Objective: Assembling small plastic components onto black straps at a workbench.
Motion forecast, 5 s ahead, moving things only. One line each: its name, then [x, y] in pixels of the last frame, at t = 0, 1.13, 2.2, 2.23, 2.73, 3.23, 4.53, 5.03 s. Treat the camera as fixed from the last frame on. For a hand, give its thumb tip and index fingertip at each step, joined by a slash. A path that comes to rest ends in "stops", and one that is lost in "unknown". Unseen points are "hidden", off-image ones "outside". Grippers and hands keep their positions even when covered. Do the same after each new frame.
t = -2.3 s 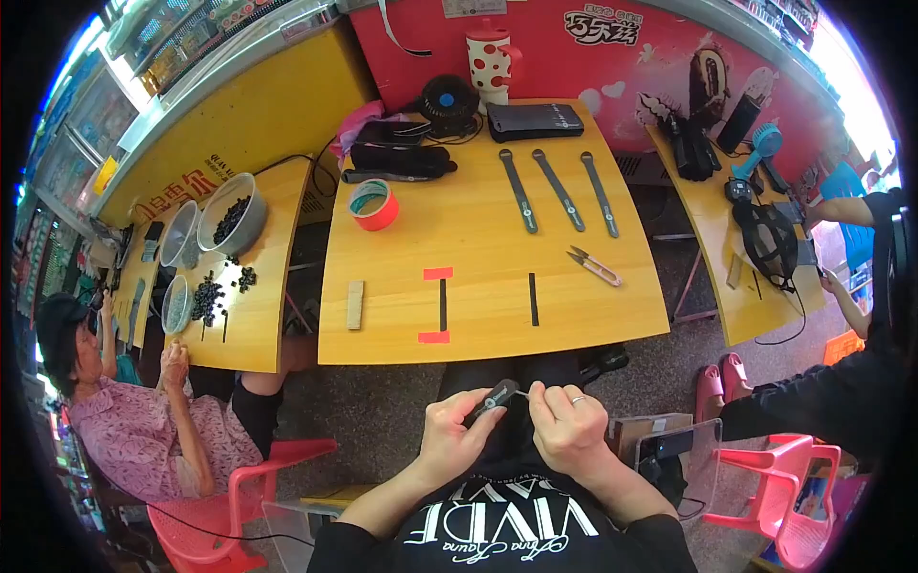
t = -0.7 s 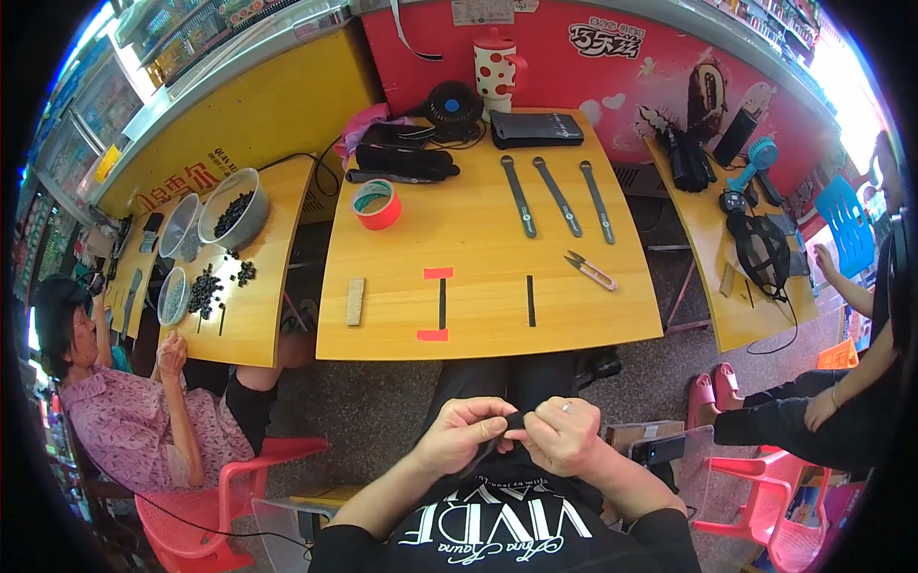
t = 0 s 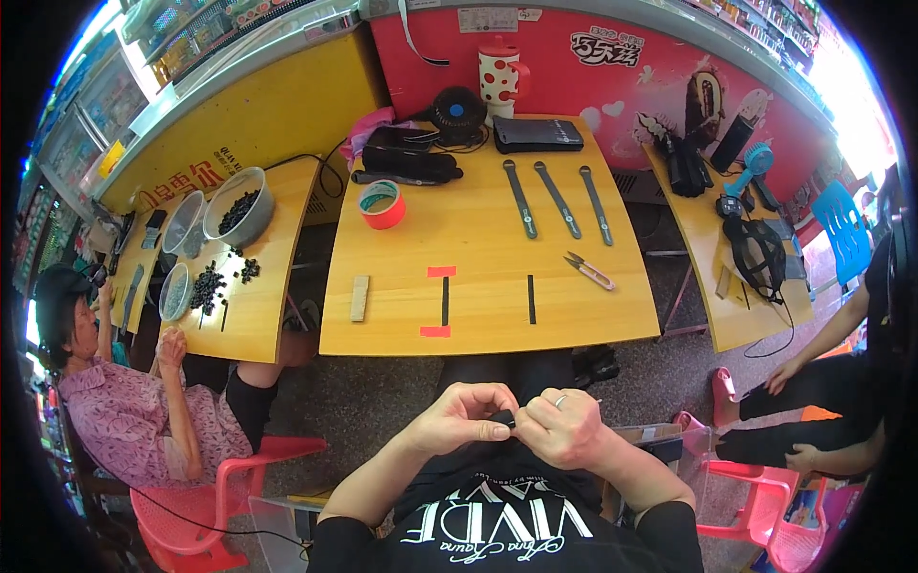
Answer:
black hook-and-loop strap: hidden hidden hidden hidden hidden [416, 412] [408, 424] [398, 385]
gray-black strap with logo: [503, 420] [491, 424] [476, 432] [475, 431] [480, 432] hidden [487, 376] [507, 399]
small thin metal pick tool: hidden hidden hidden hidden [572, 387] [555, 417] hidden hidden
left hand: [509, 434]/[518, 420] [485, 410]/[497, 403] [483, 410]/[486, 402] [487, 411]/[492, 400] [491, 409]/[499, 420] [381, 362]/[396, 372] [418, 395]/[422, 386] [392, 325]/[419, 325]
right hand: [518, 429]/[532, 420] [499, 433]/[520, 434] [512, 440]/[526, 437] [511, 438]/[526, 435] [491, 431]/[519, 414] [480, 474]/[514, 461] [558, 365]/[561, 384] [562, 376]/[583, 378]

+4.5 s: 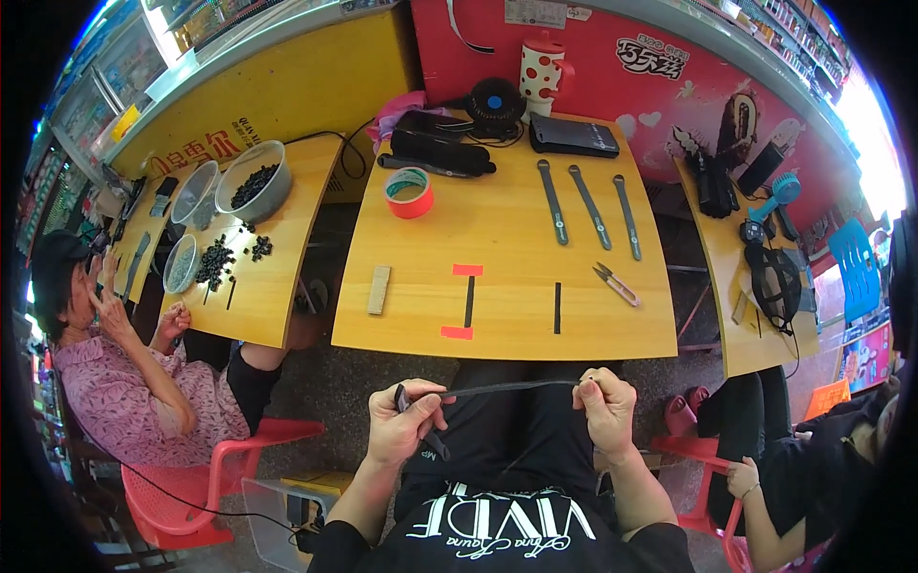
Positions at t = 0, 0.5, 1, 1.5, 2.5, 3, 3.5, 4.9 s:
black hook-and-loop strap: [423, 427] [418, 388] [427, 237] [420, 281] stops
gray-black strap with logo: [509, 385] [527, 410] [519, 424] [544, 384] [506, 417] [508, 409] [509, 406] [519, 419]
left hand: [437, 398]/[442, 390] [417, 326]/[444, 327] [441, 242]/[427, 232] [539, 393]/[548, 389] [515, 386]/[528, 394] [514, 388]/[522, 396] [517, 404]/[514, 414] [524, 425]/[520, 430]
right hand: [582, 381]/[581, 399] [585, 392]/[605, 395] [561, 407]/[588, 408] [555, 385]/[579, 387] [544, 421]/[545, 414] [547, 425]/[547, 417] stops

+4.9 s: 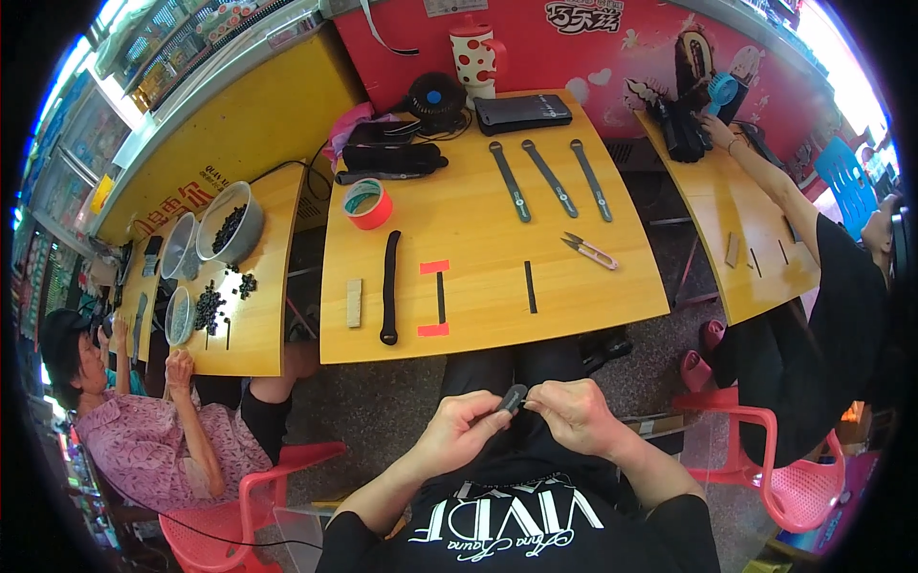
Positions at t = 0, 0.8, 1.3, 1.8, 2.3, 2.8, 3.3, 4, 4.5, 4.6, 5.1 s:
gray-black strap with logo: [505, 407] [479, 424] [481, 424] [493, 412] [510, 411] [511, 431] [512, 430] [515, 442] [466, 428] [457, 425] [469, 406]
small thin metal pick tool: [526, 401] [507, 404] [507, 397] [507, 411] hidden hidden hidden hidden hidden hidden [490, 409]
left hand: [510, 413]/[508, 418] [481, 391]/[500, 413] [487, 394]/[506, 415] [500, 416]/[498, 431] [504, 418]/[505, 415] [496, 437]/[495, 433] [497, 437]/[490, 435] [494, 447]/[490, 441] [425, 430]/[412, 437] [456, 428]/[442, 433] [466, 400]/[485, 422]
right hand: [534, 406]/[533, 406] [520, 412]/[524, 410] [525, 410]/[527, 406] [522, 413]/[521, 413] [518, 418]/[528, 413] [518, 432]/[534, 429] [518, 436]/[538, 432] [518, 453]/[539, 441] [714, 412]/[704, 416] [652, 407]/[656, 395] [507, 422]/[497, 410]

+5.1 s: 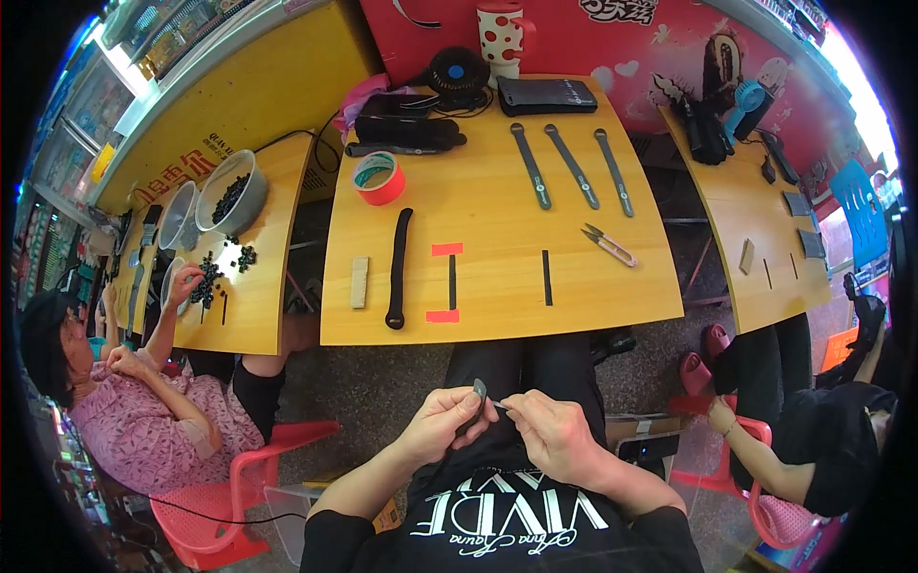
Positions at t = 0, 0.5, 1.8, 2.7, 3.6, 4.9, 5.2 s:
gray-black strap with logo: [478, 400] [481, 403] [495, 406] [507, 422] hidden [510, 422] [510, 422]
left hand: [475, 393]/[492, 417] [479, 396]/[494, 421] [498, 414]/[496, 429] [507, 426]/[515, 413] [490, 392]/[491, 390] [503, 419]/[510, 429] [506, 413]/[512, 424]
right hand: [516, 419]/[508, 407] [518, 416]/[512, 404] [521, 421]/[518, 411] [520, 427]/[533, 423] [520, 488]/[537, 481] [507, 429]/[539, 421] [507, 428]/[542, 420]

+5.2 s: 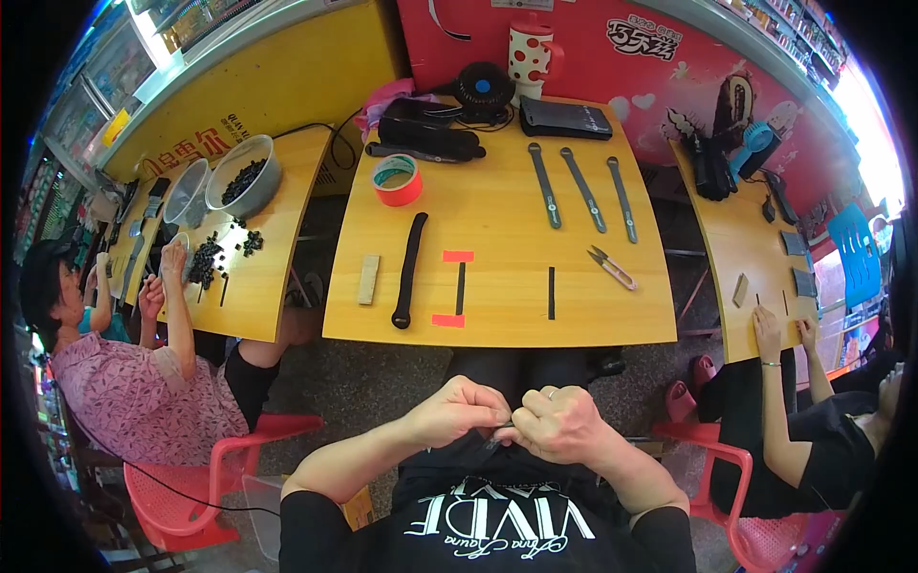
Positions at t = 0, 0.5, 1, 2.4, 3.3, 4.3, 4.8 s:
gray-black strap with logo: [505, 428] [470, 452] [544, 383] [518, 190] [503, 193] [604, 229] [645, 200]
gray-black strap with logo: hidden [363, 329] [343, 388] [498, 190] [494, 166] [257, 67] [381, 184]
small thin metal pick tool: hidden hidden hidden [529, 220] [576, 185] [638, 191] [656, 193]
left hand: [503, 418]/[509, 429] [317, 266]/[323, 274] [278, 289]/[331, 283] [517, 145]/[507, 143] [528, 92]/[517, 109] outside [387, 80]/[403, 97]
right hand: [503, 433]/[538, 426] [531, 528]/[569, 498] [642, 339]/[637, 371] [521, 230]/[523, 240] [556, 196]/[556, 202] [611, 230]/[611, 216] [649, 214]/[647, 209]

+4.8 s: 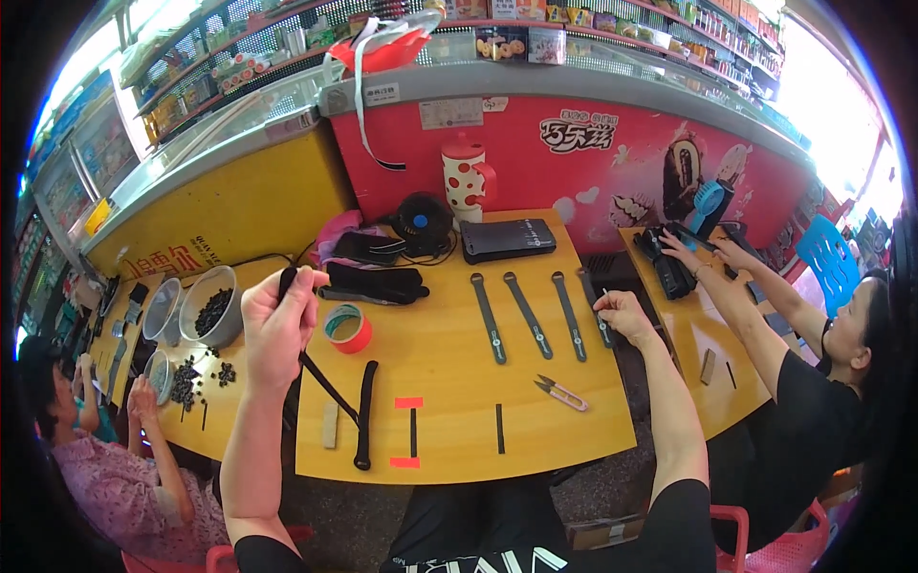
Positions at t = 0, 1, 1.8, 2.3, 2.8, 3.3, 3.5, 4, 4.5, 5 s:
black hook-and-loop strap: [364, 414] [364, 414] [364, 414] [364, 414] [364, 414] [364, 414] [364, 414] [364, 414] [364, 428] [439, 520]
gray-black strap with logo: [316, 372] [364, 404] [483, 456] [474, 447] [458, 327] [466, 317] stops
left hand: [306, 269]/[324, 282] [292, 296]/[331, 293] [344, 487]/[410, 457] [483, 424]/[489, 417] [453, 297]/[455, 301] [465, 305]/[458, 309] [466, 301]/[458, 304] [346, 372]/[337, 377] [375, 439]/[374, 422] [442, 517]/[453, 495]
right hand: [600, 316]/[598, 312] [530, 354]/[515, 372] [505, 401]/[500, 392] [494, 411]/[486, 391] [468, 385]/[464, 367] [466, 355]/[461, 347] [458, 359]/[457, 352] [517, 467]/[513, 440] [481, 502]/[473, 497] [445, 512]/[445, 503]

